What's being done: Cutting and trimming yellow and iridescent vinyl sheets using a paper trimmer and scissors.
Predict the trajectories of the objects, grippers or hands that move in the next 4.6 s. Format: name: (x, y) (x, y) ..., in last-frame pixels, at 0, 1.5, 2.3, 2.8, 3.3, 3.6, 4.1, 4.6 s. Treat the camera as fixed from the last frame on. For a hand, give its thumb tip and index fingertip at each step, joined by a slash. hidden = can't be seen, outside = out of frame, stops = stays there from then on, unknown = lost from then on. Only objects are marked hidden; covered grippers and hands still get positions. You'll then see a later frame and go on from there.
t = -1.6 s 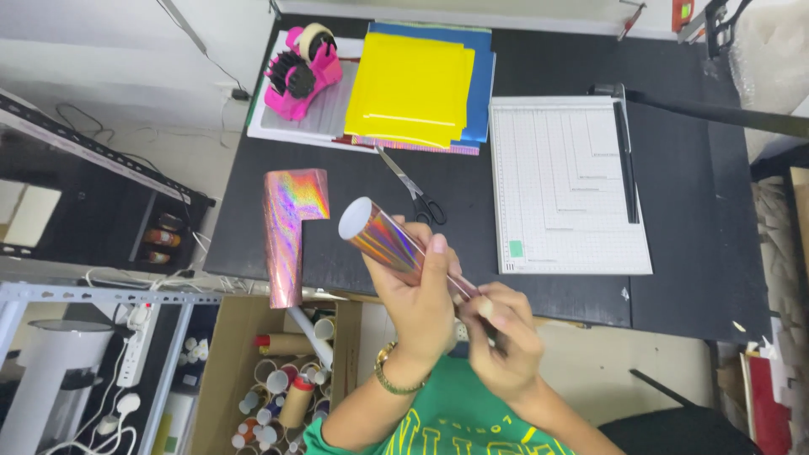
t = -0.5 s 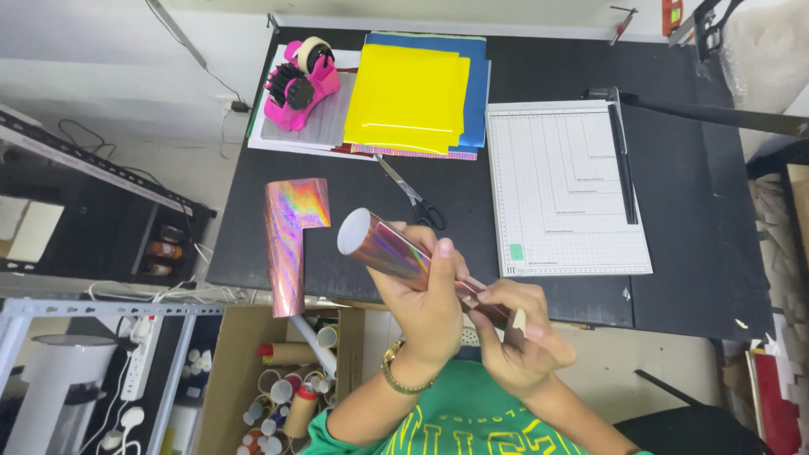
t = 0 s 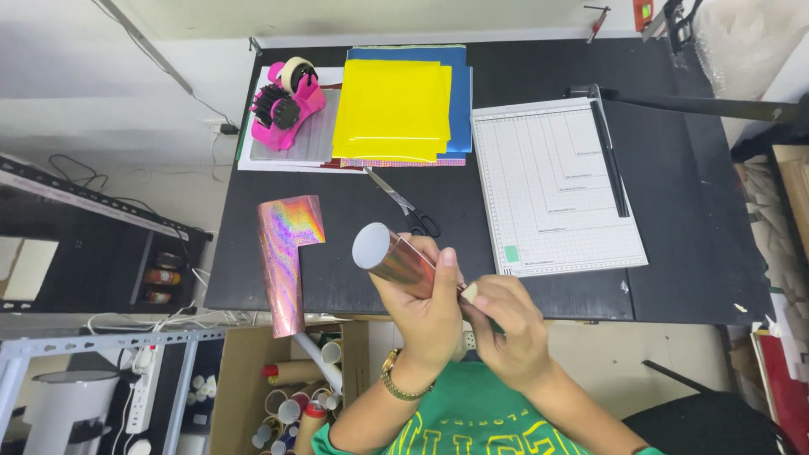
smooth rose iridescent vinyl sheet: (412, 272) (629, 274) (649, 267) (633, 245) (554, 244) (534, 243) (512, 238) (515, 240)
small piece of masking tape: (470, 292) (764, 328) (758, 327) (777, 323) (777, 323) (777, 323) (777, 323) hidden
left hand: (447, 254)/(412, 243) (626, 212)/(600, 201) (654, 263)/(644, 241) (636, 251)/(609, 219) (536, 225)/(517, 204) (509, 225)/(496, 203) (469, 225)/(463, 200) (432, 245)/(432, 209)
right hand: (472, 302)/(480, 302) (756, 322)/(775, 340) (745, 326)/(747, 329) (656, 304)/(662, 287) (594, 285)/(584, 272) (584, 259)/(574, 258) (579, 248)/(580, 250) (600, 239)/(605, 233)

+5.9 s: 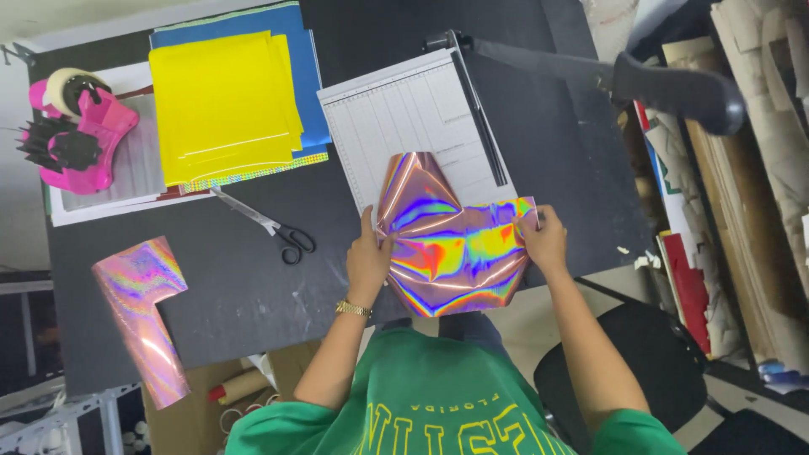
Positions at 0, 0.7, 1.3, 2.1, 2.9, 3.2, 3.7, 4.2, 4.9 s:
smooth rose iridescent vinyl sheet: (445, 246) (469, 236) (467, 233) (452, 234) (457, 227) (465, 189) (462, 165) (472, 146) (464, 145)
paper trimmer blade arm with black handle: (607, 76) (607, 76) (607, 76) (607, 76) outside outside stops
left hand: (397, 236)/(372, 208) (407, 244)/(374, 221) (403, 239)/(364, 210) (507, 255)/(498, 217) (499, 246)/(512, 220) (510, 199)/(479, 158) (486, 167)/(482, 129) (495, 145)/(489, 120) (493, 146)/(493, 118)
right hand: (516, 221)/(529, 213) (534, 210)/(542, 202) (538, 198)/(541, 193) (520, 207)/(535, 193) outside outside (507, 138)/(507, 119) (498, 118)/(492, 85) (506, 125)/(500, 113)

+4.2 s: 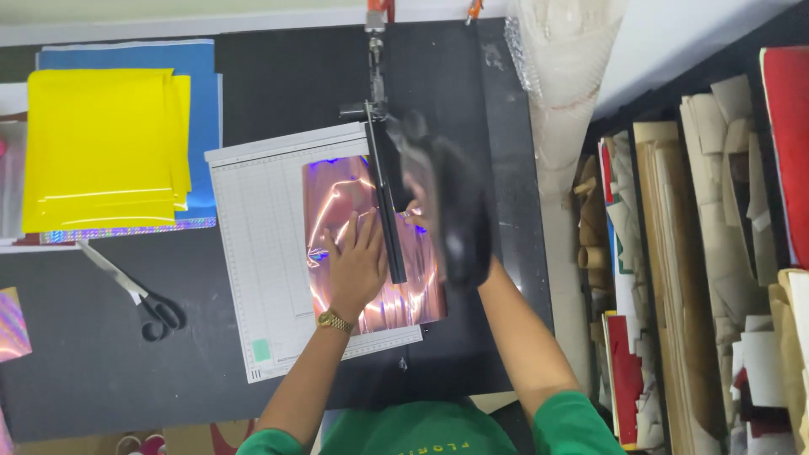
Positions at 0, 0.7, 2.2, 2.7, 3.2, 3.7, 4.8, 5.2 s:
smooth rose iridescent vinyl sheet: (364, 243) (356, 239) (355, 239) (354, 242) (353, 249) stops
paper trimmer blade arm with black handle: (427, 171) (427, 171) (427, 171) (427, 171) (427, 171) (437, 273) (424, 254) (419, 250)
right hand: (397, 217)/(403, 173) (413, 218)/(408, 204) (416, 219)/(412, 206) (412, 216)/(411, 197) (773, 294)/(672, 106) (445, 356)/(462, 293) (434, 375)/(445, 365) (429, 378)/(441, 371)

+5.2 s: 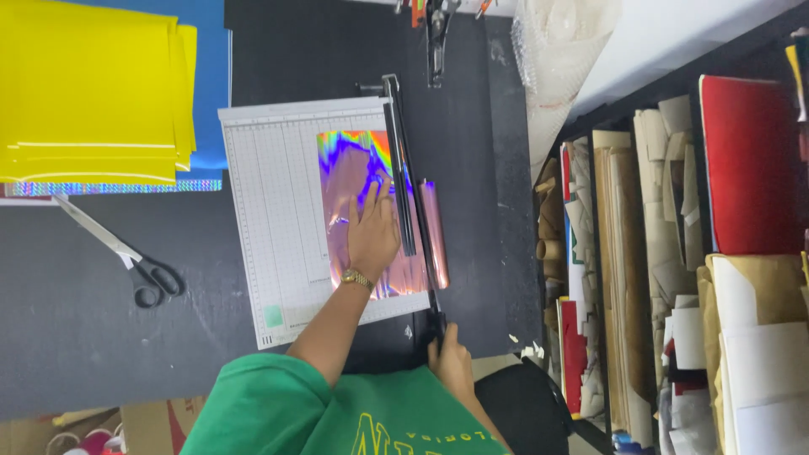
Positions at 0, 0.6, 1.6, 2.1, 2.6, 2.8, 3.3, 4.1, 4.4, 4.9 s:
smooth rose iridescent vinyl sheet: (368, 216) (361, 232) (321, 266) (314, 260) (320, 278) (327, 287) (305, 312) (290, 355) (297, 370) (309, 390)
paper trimmer blade arm with black handle: (420, 227) (507, 218) stops
left hand: (395, 213)/(394, 200) (383, 231)/(385, 200) (303, 354)/(319, 334) (319, 330)/(331, 311) (317, 341)/(326, 331) (323, 345)/(330, 339) (300, 357)/(303, 377) outside outside outside
right hand: (434, 344)/(444, 338) (556, 248)/(567, 236) (354, 339)/(342, 331) (347, 307)/(344, 307) (351, 345)/(341, 321) (343, 376)/(326, 334) (351, 346)/(358, 358) outside outside outside

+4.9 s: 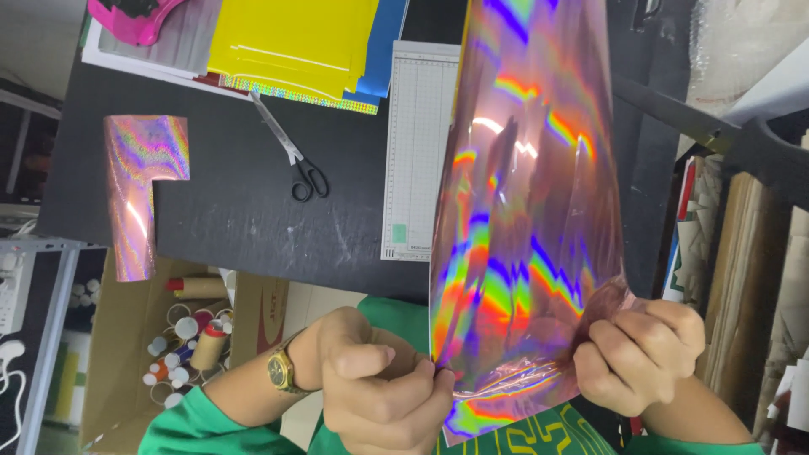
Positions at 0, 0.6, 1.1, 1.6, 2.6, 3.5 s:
smooth rose iridescent vinyl sheet: (531, 227) (570, 219) (483, 208) (477, 278) (405, 268) (125, 171)
left hand: (413, 401)/(423, 399) (441, 371)/(450, 391) (505, 324)/(518, 306) (435, 292)/(450, 295) (326, 239)/(332, 221) (139, 254)/(133, 216)
right hand: (601, 340)/(586, 350) (574, 319)/(603, 350) (520, 258)/(534, 282) (498, 310)/(507, 301) (504, 287)/(492, 277) unknown

